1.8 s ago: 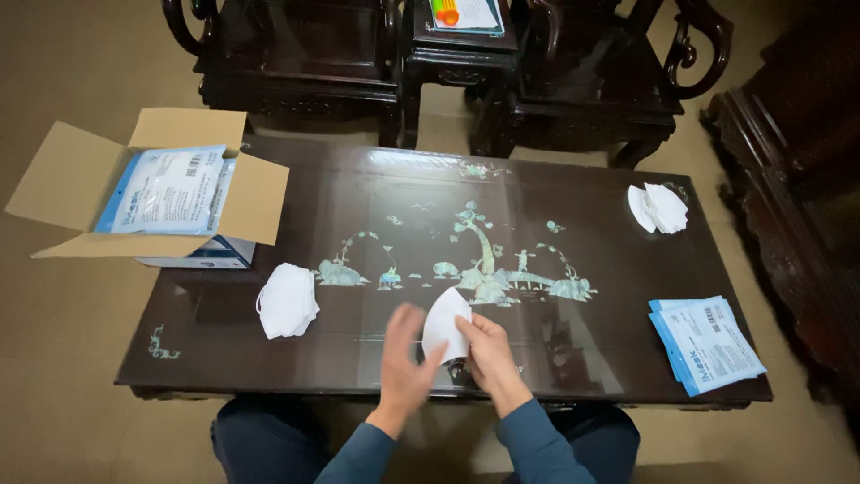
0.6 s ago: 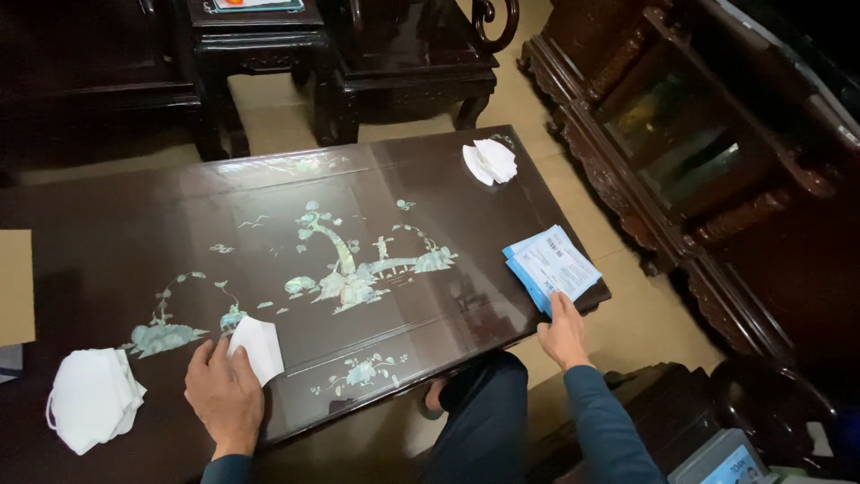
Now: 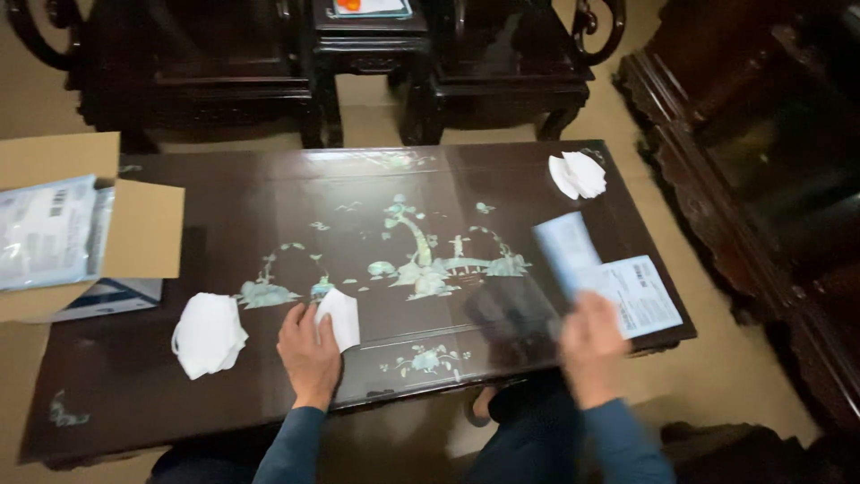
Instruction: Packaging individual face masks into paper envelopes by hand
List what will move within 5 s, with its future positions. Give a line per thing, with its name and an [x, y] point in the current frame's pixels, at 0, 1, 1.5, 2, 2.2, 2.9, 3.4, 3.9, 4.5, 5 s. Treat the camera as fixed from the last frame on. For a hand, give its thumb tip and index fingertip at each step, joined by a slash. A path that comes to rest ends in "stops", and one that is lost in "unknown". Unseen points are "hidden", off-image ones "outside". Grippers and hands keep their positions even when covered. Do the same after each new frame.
white folded face mask: [339, 319] [331, 330] [350, 329] [349, 339] [363, 333] [380, 332] [372, 340] [371, 337] hidden hidden
blue and white mask pouch: [574, 262] [430, 310] [433, 310] [430, 309] [430, 309] [422, 309] [409, 316] [396, 322] [381, 330] [388, 335]
left hand: [324, 320]/[313, 308] [381, 319]/[371, 305] [354, 334]/[333, 327] [358, 333]/[349, 332] [375, 330]/[366, 330] [381, 327]/[371, 324] [375, 330]/[384, 342] [352, 323]/[392, 306] [383, 335]/[371, 331] [380, 337]/[375, 337]
right hand: [580, 316]/[576, 298] [410, 335]/[408, 317] [409, 339]/[402, 321] [405, 337]/[400, 328] [407, 338]/[403, 329] [404, 340]/[398, 334] [390, 355]/[389, 348] [386, 359]/[383, 353] [420, 328]/[421, 318] [407, 343]/[413, 333]

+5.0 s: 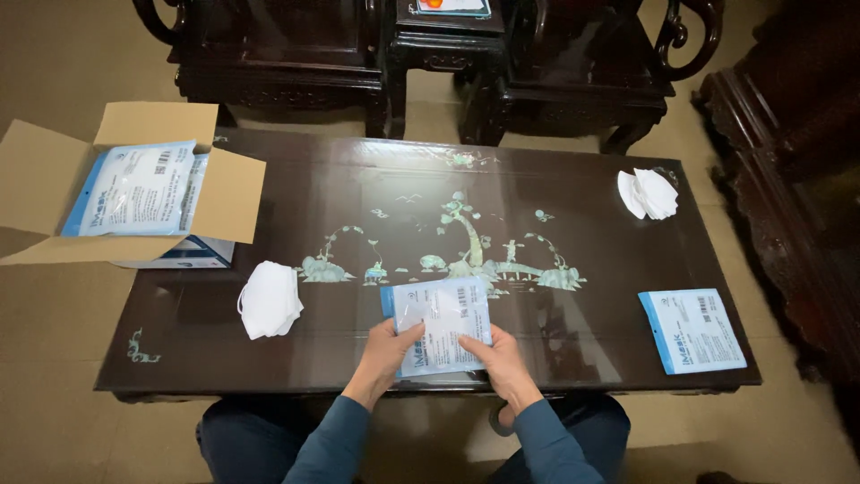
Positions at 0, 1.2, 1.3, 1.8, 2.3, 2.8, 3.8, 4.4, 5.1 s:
blue and white mask pouch: [437, 325] [429, 278] [433, 278] [446, 282] [454, 300] stops
white folded face mask: [269, 298] [269, 298] [269, 298] [269, 298] [269, 298] [269, 298] [268, 292] [268, 295] [410, 328]
left hand: [427, 326]/[421, 326] [401, 309]/[390, 285] [397, 314]/[386, 287] [393, 312]/[384, 288] [394, 312]/[385, 288] [394, 312]/[384, 289] [294, 292]/[279, 281] [278, 298]/[271, 303] [390, 324]/[393, 311]
right hand: [453, 337]/[459, 328] [443, 312]/[447, 291] [462, 314]/[455, 288] [451, 313]/[456, 292] [451, 314]/[456, 296] [450, 314]/[455, 296] [451, 317]/[456, 299] [450, 317]/[456, 302] [436, 314]/[436, 300]

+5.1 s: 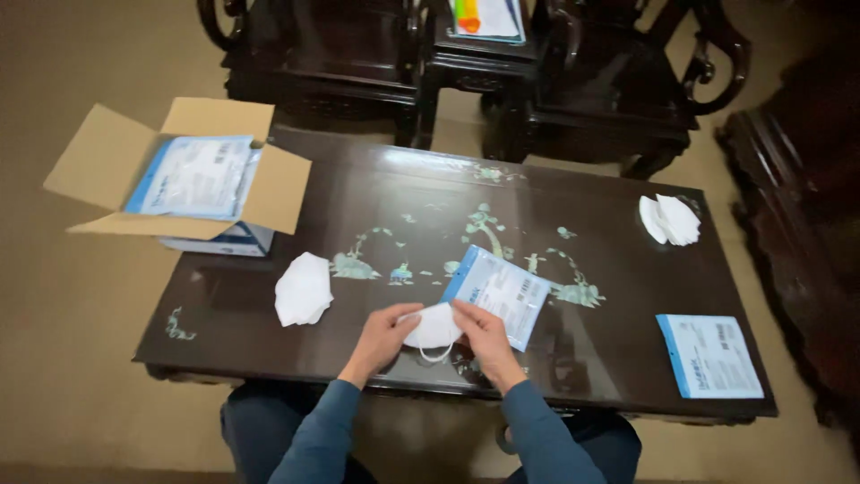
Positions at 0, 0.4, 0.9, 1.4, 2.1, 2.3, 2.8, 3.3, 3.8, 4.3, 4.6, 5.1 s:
blue and white mask pouch: [496, 296] [496, 296] [496, 296] [496, 296] [496, 296] [496, 296] [496, 296] [495, 285] [499, 281] [479, 292] stops
white folded face mask: [431, 327] [437, 349] [433, 344] [432, 351] [432, 349] [435, 352] [434, 324] [415, 325] [416, 324] [431, 327] stops
left hand: [415, 319]/[419, 307] [424, 326]/[434, 325] [420, 324]/[422, 331] [422, 321]/[415, 315] [429, 341]/[427, 316] [430, 346]/[432, 330] [411, 307]/[423, 312] [416, 310]/[413, 323] [421, 311]/[420, 315] [433, 313]/[432, 316] [429, 314]/[428, 317] [427, 315]/[428, 325]
right hand: [459, 314]/[459, 302] [447, 339]/[444, 321] [437, 351]/[439, 332] [447, 331]/[448, 334] [441, 347]/[445, 325] [441, 348]/[444, 327] [450, 324]/[450, 324] [457, 301]/[477, 285] [462, 294]/[479, 284] [456, 343]/[461, 313] [457, 336]/[460, 317] [460, 338]/[463, 312]

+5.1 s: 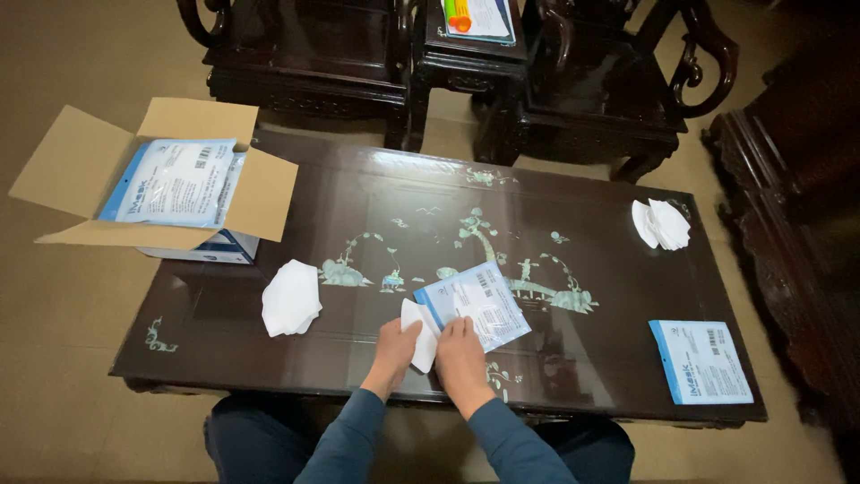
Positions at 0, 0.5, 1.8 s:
left hand: [418, 326]/[419, 336] [423, 330]/[425, 341] [417, 318]/[439, 324]
right hand: [452, 347]/[454, 320] [460, 331]/[460, 334] [447, 350]/[447, 351]

